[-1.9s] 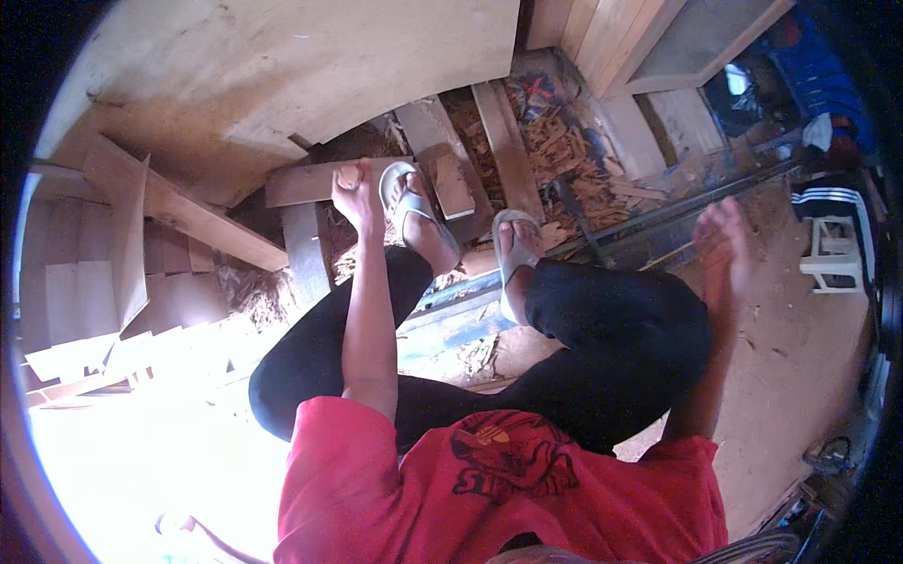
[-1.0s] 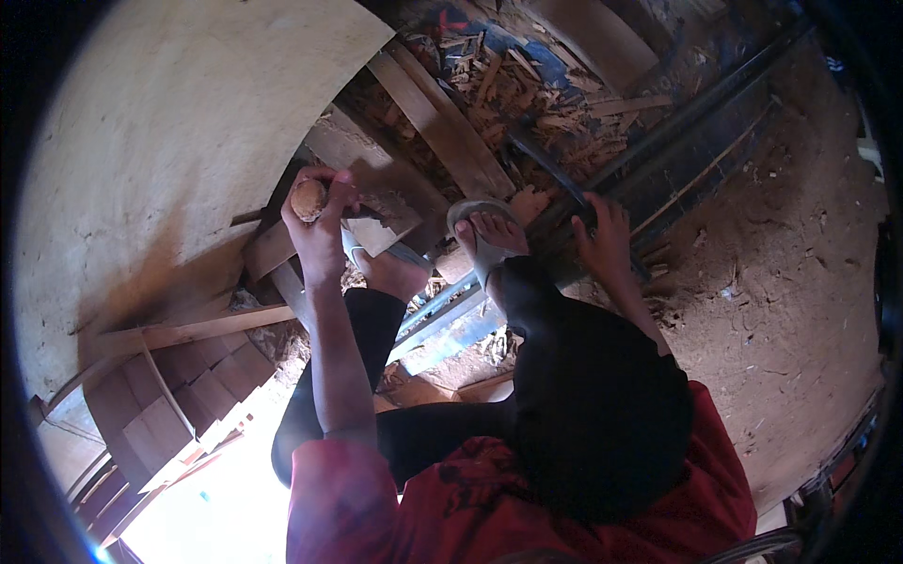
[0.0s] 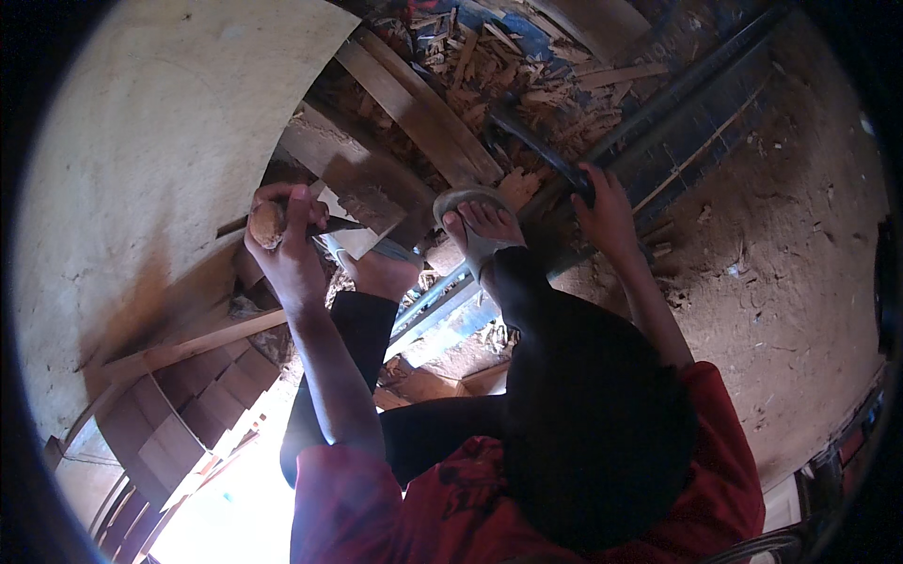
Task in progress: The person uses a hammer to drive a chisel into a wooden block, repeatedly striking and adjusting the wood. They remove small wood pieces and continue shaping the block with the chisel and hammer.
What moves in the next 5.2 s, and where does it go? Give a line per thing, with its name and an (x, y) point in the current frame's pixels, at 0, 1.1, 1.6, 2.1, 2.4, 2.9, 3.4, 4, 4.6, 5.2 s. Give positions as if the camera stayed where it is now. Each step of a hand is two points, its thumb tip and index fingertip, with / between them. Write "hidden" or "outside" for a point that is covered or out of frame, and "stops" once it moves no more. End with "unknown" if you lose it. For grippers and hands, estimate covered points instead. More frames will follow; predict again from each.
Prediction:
wooden-handled chisel: (277, 224) (300, 230) (316, 233) (306, 228) (329, 216) (353, 226) (256, 265) (273, 266) (314, 229) (318, 220)
metal claw hammer: (576, 179) (562, 166) (470, 221) (471, 231) (502, 216) (532, 223) (552, 210) (555, 208) (528, 250) (528, 250)
left hand: (300, 190)/(300, 193) (327, 207)/(326, 202) (345, 215)/(336, 211) (328, 208)/(319, 209) (352, 201)/(341, 202) (377, 210)/(363, 201) (256, 225)/(263, 246) (275, 231)/(268, 254) (332, 227)/(321, 213) (342, 217)/(328, 223)
right hand: (581, 199)/(587, 166) (578, 189)/(580, 161) (494, 248)/(480, 229) (495, 256)/(483, 230) (522, 245)/(511, 216) (541, 256)/(540, 226) (549, 226)/(552, 201) (563, 229)/(567, 199) (575, 246)/(534, 227) outside

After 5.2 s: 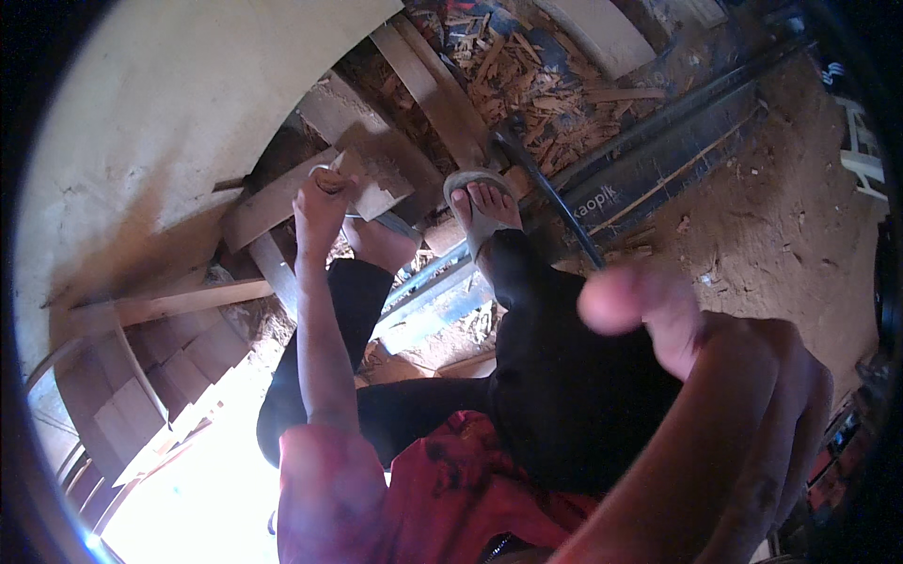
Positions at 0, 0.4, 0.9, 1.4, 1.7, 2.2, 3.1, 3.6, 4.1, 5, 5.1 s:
wooden-handled chisel: (330, 180) (305, 171) (334, 147) (344, 158) (332, 176) (299, 179) (264, 166) (326, 170) (339, 180) (325, 169) (324, 167)
metal claw hammer: (556, 202) (556, 202) (554, 190) (555, 190) (557, 192) (544, 188) (565, 193) (561, 173) (557, 165) (552, 171) (550, 171)
small chipped wooden block: (377, 186) (377, 186) (377, 186) (377, 186) (377, 186) (377, 186) (377, 186) (377, 186) (389, 164) (378, 174) (378, 174)
left hand: (355, 180)/(339, 185) (347, 150)/(335, 151) (377, 128)/(364, 136) (384, 138)/(371, 152) (367, 154)/(359, 165) (326, 176)/(320, 150) (292, 136)/(286, 135) (352, 174)/(342, 180) (361, 178)/(350, 147) (352, 163)/(335, 150) (348, 160)/(332, 150)
right hand: (731, 549)/(701, 549) (562, 164)/(552, 153) (551, 204)/(555, 182) (548, 203)/(553, 181) (550, 206)/(556, 182) (520, 192)/(521, 170) (567, 213)/(573, 183) (547, 198)/(550, 169) (525, 176)/(527, 151) (537, 182)/(540, 158) (538, 182)/(541, 158)

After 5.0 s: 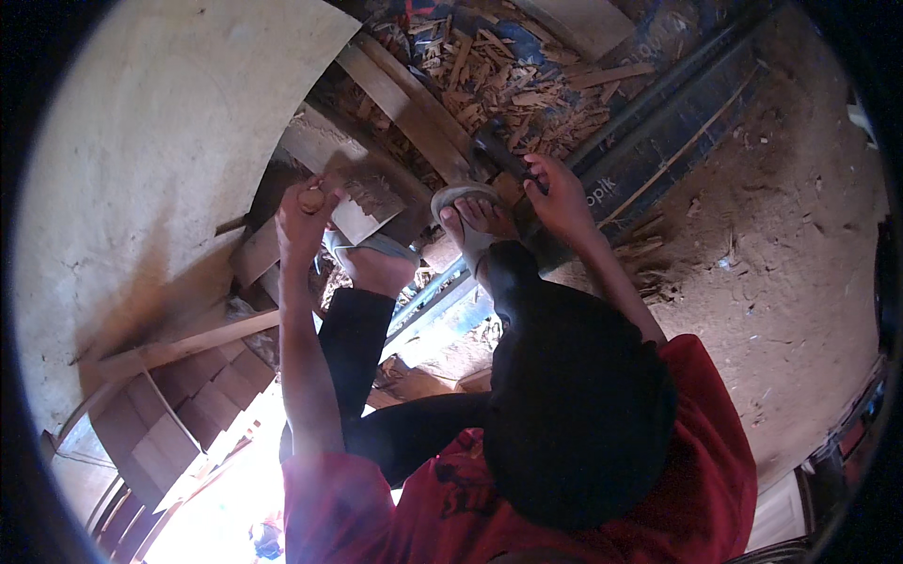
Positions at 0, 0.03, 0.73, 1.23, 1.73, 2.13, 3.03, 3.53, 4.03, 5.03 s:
wooden-handled chisel: (312, 200) (310, 199) (267, 179) (256, 190) (262, 187) (268, 170) (288, 141) (279, 139) (284, 154) (289, 145)
metal claw hammer: (528, 176) (527, 176) (534, 180) (536, 181) (537, 183) (535, 175) (271, 111) (363, 102) (360, 130) (329, 69)
left hand: (335, 191)/(319, 180) (332, 189)/(316, 180) (284, 150)/(272, 158) (272, 161)/(262, 170) (284, 156)/(277, 166) (296, 145)/(289, 155) (310, 134)/(313, 136) (307, 134)/(311, 134) (312, 145)/(313, 145) (317, 139)/(314, 143)
right hand: (528, 181)/(527, 155) (529, 181)/(529, 155) (538, 196)/(540, 167) (540, 193)/(539, 165) (538, 198)/(541, 167) (543, 192)/(545, 164) (331, 140)/(334, 112) (399, 137)/(400, 106) (391, 153)/(397, 116) (393, 133)/(381, 117)

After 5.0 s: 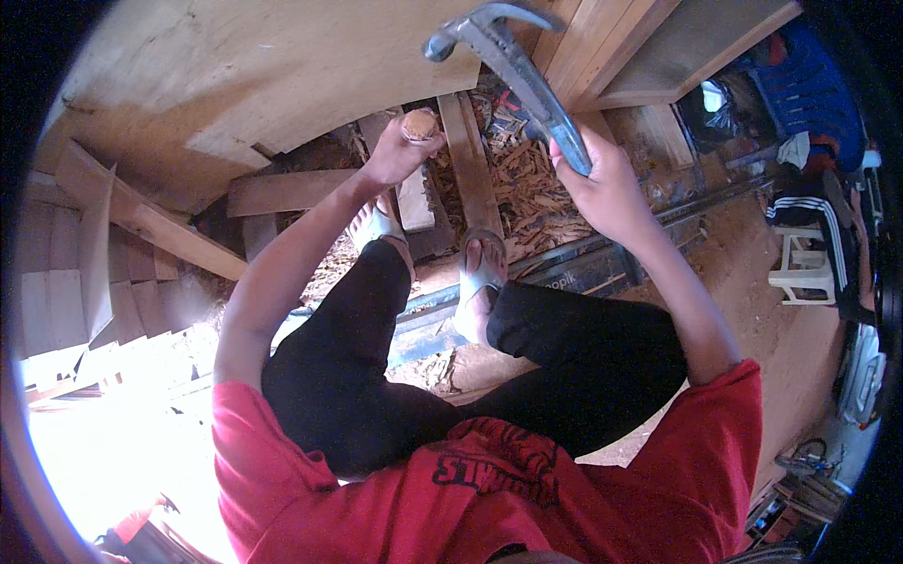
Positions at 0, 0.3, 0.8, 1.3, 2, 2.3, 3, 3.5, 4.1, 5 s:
wooden-handled chisel: (418, 127) (418, 129) (411, 128) (409, 152) (385, 159) (380, 185) (378, 196) stops
metal claw hammer: (552, 120) (551, 117) (571, 131) (563, 178) (565, 201) (546, 220) hidden hidden hidden hidden
small chipped wooden block: (418, 200) (418, 200) (418, 200) (418, 200) (418, 200) (418, 200) (409, 223) stops
left hand: (442, 139)/(434, 140) (443, 139)/(436, 139) (437, 136)/(428, 139) (433, 152)/(426, 139) (391, 168)/(395, 150) (392, 200)/(391, 179) (396, 212)/(398, 184) stops
right hand: (556, 169)/(553, 158) (556, 166)/(559, 161) (540, 171)/(539, 150) (536, 202)/(532, 182) (559, 228)/(567, 218) (534, 244)/(534, 221) (405, 201)/(419, 199) (408, 197)/(416, 192) (422, 205)/(413, 192) (432, 187)/(433, 177)

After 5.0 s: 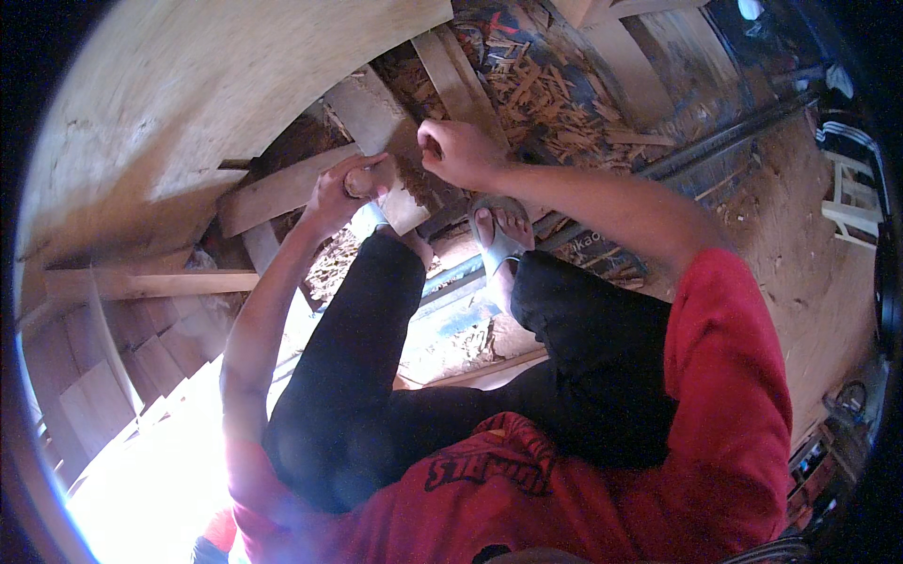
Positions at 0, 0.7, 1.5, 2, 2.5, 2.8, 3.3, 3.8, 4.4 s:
wooden-handled chisel: (358, 182) (343, 196) (335, 194) (333, 179) (335, 168) (301, 163) (306, 170) (320, 167) (355, 165)
small chipped wooden block: (408, 196) (401, 198) (400, 192) (429, 157) (426, 156) (409, 183) (414, 210) (422, 215) (421, 217)
left hand: (387, 193)/(383, 159) (372, 202)/(364, 166) (366, 193)/(359, 167) (360, 178)/(355, 161) (365, 168)/(357, 154) (333, 146)/(331, 141) (329, 140)/(336, 139) (341, 138)/(351, 136) (386, 148)/(384, 138)
right hand: (424, 154)/(423, 142) (425, 209)/(436, 184) (417, 220)/(421, 145) (478, 163)/(429, 151) (462, 175)/(426, 131) (424, 207)/(442, 139) (433, 230)/(444, 187) (427, 241)/(440, 194) (441, 242)/(442, 217)

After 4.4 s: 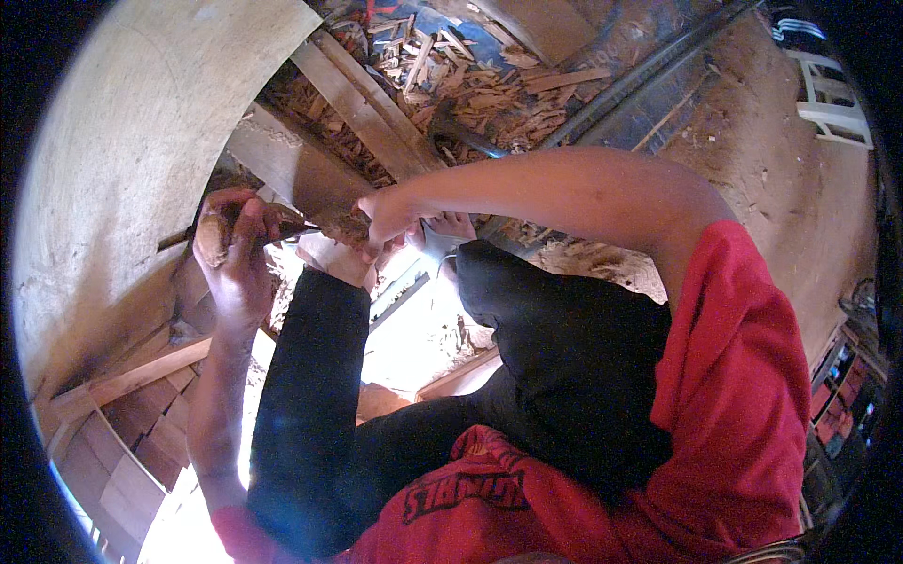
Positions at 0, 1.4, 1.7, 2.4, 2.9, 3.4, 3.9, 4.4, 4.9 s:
wooden-handled chisel: (230, 235) (238, 222) (243, 217) (258, 228) (262, 227) (271, 200) (266, 196) (264, 194) (261, 204)
metal claw hammer: (494, 151) (494, 151) (494, 151) (494, 151) (509, 156) (452, 103) (358, 121) (368, 169) (391, 161)
left hand: (254, 206)/(250, 195) (269, 198)/(264, 192) (276, 193)/(273, 188) (303, 210)/(297, 196) (307, 208)/(301, 194) (307, 189)/(304, 179) (299, 187)/(300, 177) (298, 184)/(293, 175) (294, 188)/(281, 170)
right hand: (372, 259)/(371, 230) (360, 250)/(360, 223) (360, 250)/(363, 225) (418, 180)/(405, 160) (512, 170)/(517, 148) (453, 142)/(471, 125) (413, 144)/(390, 127) (443, 178)/(423, 150) (443, 183)/(416, 145)

